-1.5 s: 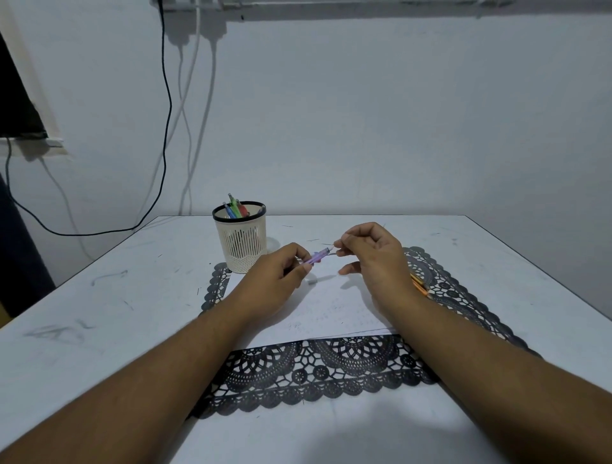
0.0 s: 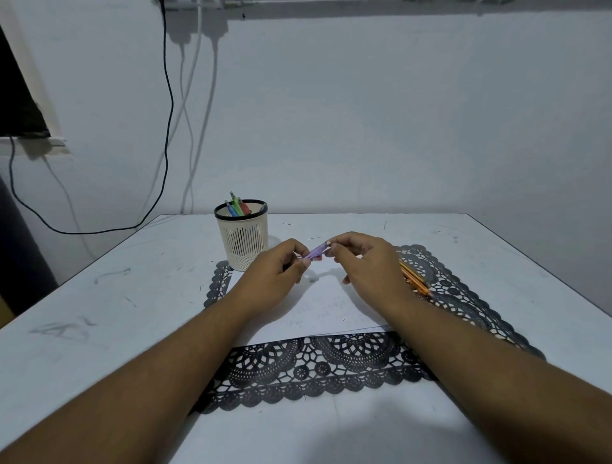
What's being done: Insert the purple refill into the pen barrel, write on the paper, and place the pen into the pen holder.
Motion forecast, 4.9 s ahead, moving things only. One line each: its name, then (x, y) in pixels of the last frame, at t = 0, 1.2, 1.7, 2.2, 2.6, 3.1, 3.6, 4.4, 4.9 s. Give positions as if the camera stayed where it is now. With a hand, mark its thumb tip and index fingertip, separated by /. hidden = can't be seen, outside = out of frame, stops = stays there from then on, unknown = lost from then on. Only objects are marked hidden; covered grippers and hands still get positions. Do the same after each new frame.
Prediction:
purple mechanical pencil: (308, 257) (299, 265) (302, 270) (307, 268) (319, 252) (337, 247) (351, 242) stops
left hand: (308, 258)/(311, 261) (302, 264)/(304, 267) (305, 268)/(306, 270) (306, 268)/(308, 269) (309, 266)/(322, 262) (321, 284)/(325, 278) (319, 279)/(319, 281) (323, 275)/(319, 278) (322, 274)/(319, 277)
right hand: (337, 245)/(327, 246) (334, 275)/(325, 273) (332, 261)/(332, 251) (331, 260)/(331, 249) (333, 236)/(329, 231) (351, 210)/(335, 223) (375, 213)/(374, 226) (382, 209)/(371, 228) (382, 212)/(379, 231)

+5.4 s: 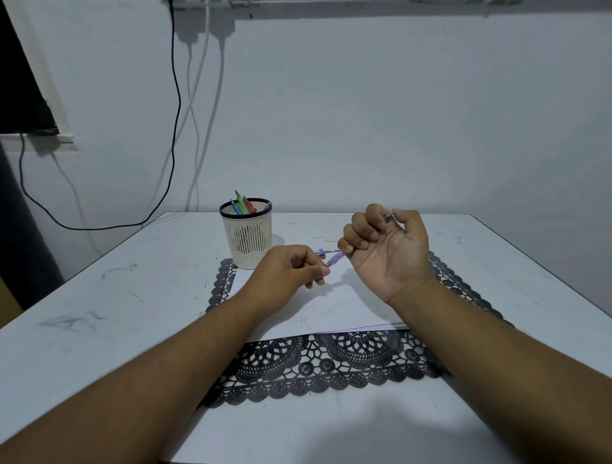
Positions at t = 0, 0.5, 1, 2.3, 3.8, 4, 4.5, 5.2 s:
purple mechanical pencil: (360, 239) (359, 240) (359, 240) (354, 238) (284, 282) (286, 281) (288, 279) (293, 277)
left hand: (326, 271)/(323, 276) (326, 273)/(323, 276) (327, 273)/(324, 278) (309, 258)/(311, 267) (265, 272)/(273, 279) stops
right hand: (387, 212)/(384, 229) (384, 212)/(382, 231) (384, 214)/(383, 232) (346, 228)/(334, 241) (263, 313)/(262, 309) (265, 311)/(264, 306) (266, 308)/(269, 306) (269, 305)/(273, 302)

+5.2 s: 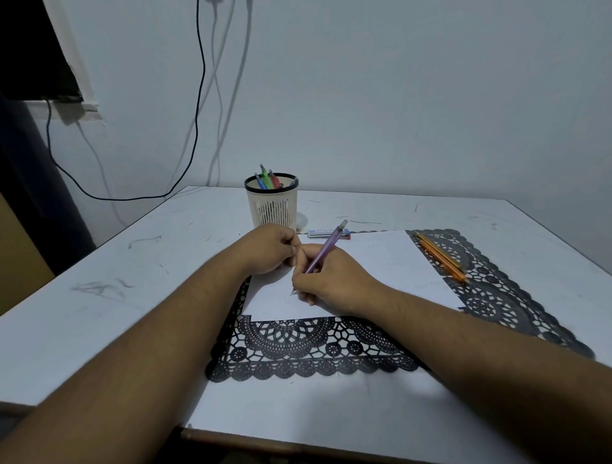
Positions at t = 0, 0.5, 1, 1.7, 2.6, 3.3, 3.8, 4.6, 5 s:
purple mechanical pencil: (321, 255) (315, 264) (319, 260) (365, 217) (377, 213) (376, 216) (360, 224) (298, 255) (300, 252)
left hand: (288, 252)/(295, 259) (291, 250)/(299, 257) (290, 250)/(298, 257) (294, 248)/(302, 257) (343, 250)/(337, 254) (341, 248)/(337, 253) (299, 211)/(303, 235) (283, 239)/(280, 254) (283, 238)/(281, 255)
right hand: (295, 282)/(301, 280) (294, 293)/(298, 288) (293, 289)/(299, 284) (336, 224)/(339, 226) (402, 182)/(386, 215) (408, 179)/(387, 214) (325, 224)/(321, 229) (273, 285)/(276, 278) (274, 281)/(278, 276)

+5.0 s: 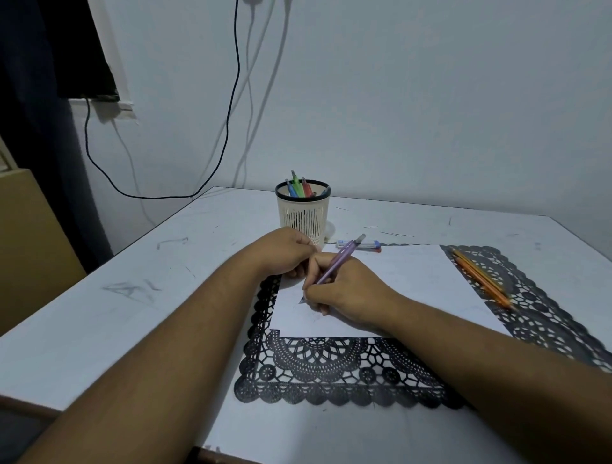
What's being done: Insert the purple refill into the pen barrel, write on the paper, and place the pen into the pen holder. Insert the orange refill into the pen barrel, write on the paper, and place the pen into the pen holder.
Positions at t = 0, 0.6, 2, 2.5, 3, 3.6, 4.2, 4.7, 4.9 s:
purple mechanical pencil: (334, 267) (339, 268) (311, 182) (298, 187) stops
orange mechanical pencil: (482, 281) (482, 281) (482, 281) (482, 281) (482, 281) (482, 281) (490, 282) (424, 249) (378, 268)
small clear pencil cap: hidden hidden hidden hidden hidden hidden hidden (470, 290) (451, 289)
left hand: (312, 248)/(309, 265) (312, 250)/(310, 269) (319, 228)/(271, 180) (323, 209)/(274, 160) (362, 268)/(344, 277) (361, 269)/(340, 281) (361, 269)/(339, 282) (384, 261)/(379, 238) (391, 278)/(387, 257)
right hand: (305, 295)/(310, 290) (310, 296)/(318, 292) (312, 181)/(316, 165) (366, 201)/(370, 202) (388, 275)/(402, 287) (480, 290)/(494, 277) (479, 296)/(516, 285) (432, 261)/(441, 269) (384, 274)/(386, 280)

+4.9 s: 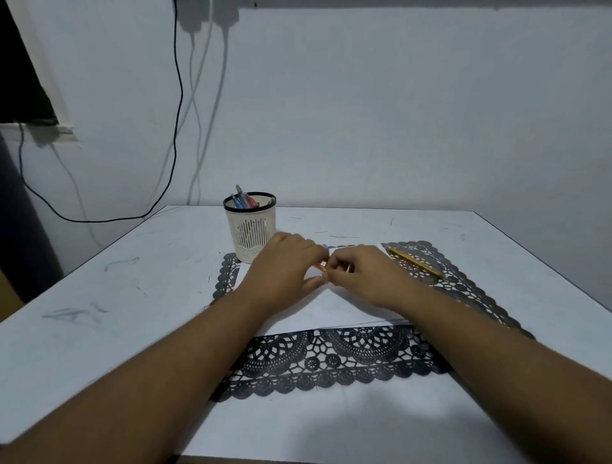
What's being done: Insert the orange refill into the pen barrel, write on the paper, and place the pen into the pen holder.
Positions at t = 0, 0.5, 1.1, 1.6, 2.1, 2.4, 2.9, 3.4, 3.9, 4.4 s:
orange mechanical pencil: (320, 268) (307, 276) (304, 276) (294, 272) (298, 274) (299, 275) (300, 275) (300, 275) (296, 270) (310, 285)
small clear pencil cap: (372, 276) (337, 279) (328, 276) stops
tiny pencil eraser plug: hidden hidden hidden (319, 268) (325, 270) (325, 271) (325, 273) (327, 272) (337, 270) (340, 281)
left hand: (331, 275)/(328, 256) (310, 274)/(316, 270) (320, 278)/(319, 277) (307, 271)/(308, 272) (314, 274)/(314, 274) (316, 275)/(316, 274) (316, 275)/(318, 272) (317, 274)/(319, 272) (309, 268)/(311, 267) (322, 284)/(333, 276)
right hand: (325, 272)/(328, 278) (338, 274)/(336, 277) (328, 271)/(329, 278) (336, 269)/(338, 275) (331, 268)/(328, 271) (330, 269)/(329, 275) (333, 270)/(330, 277) (334, 271)/(332, 278) (345, 267)/(343, 274) (340, 276)/(342, 280)

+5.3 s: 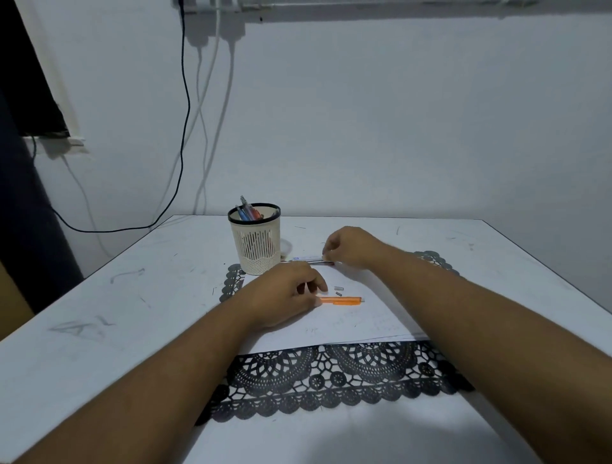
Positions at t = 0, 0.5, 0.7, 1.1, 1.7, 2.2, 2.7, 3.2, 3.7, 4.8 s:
lead refill case with blue cap: (313, 258) (320, 246) (314, 260) (315, 252) (311, 245) (308, 250) (306, 253) (306, 260) stops
left hand: (321, 298)/(327, 289) (311, 266)/(315, 238) (309, 267)/(314, 249) (308, 258)/(311, 247) (305, 250)/(307, 238) (313, 255)/(319, 242) (317, 257)/(320, 250) (311, 267)/(313, 252) stops
right hand: (327, 257)/(327, 259) (329, 244)/(336, 249) (324, 254)/(329, 260) (331, 254)/(324, 250) (330, 249)/(328, 247) (327, 258)/(322, 258) (325, 262)/(320, 262) (331, 255)/(329, 255) (332, 250)/(331, 248) (332, 243)/(336, 242)

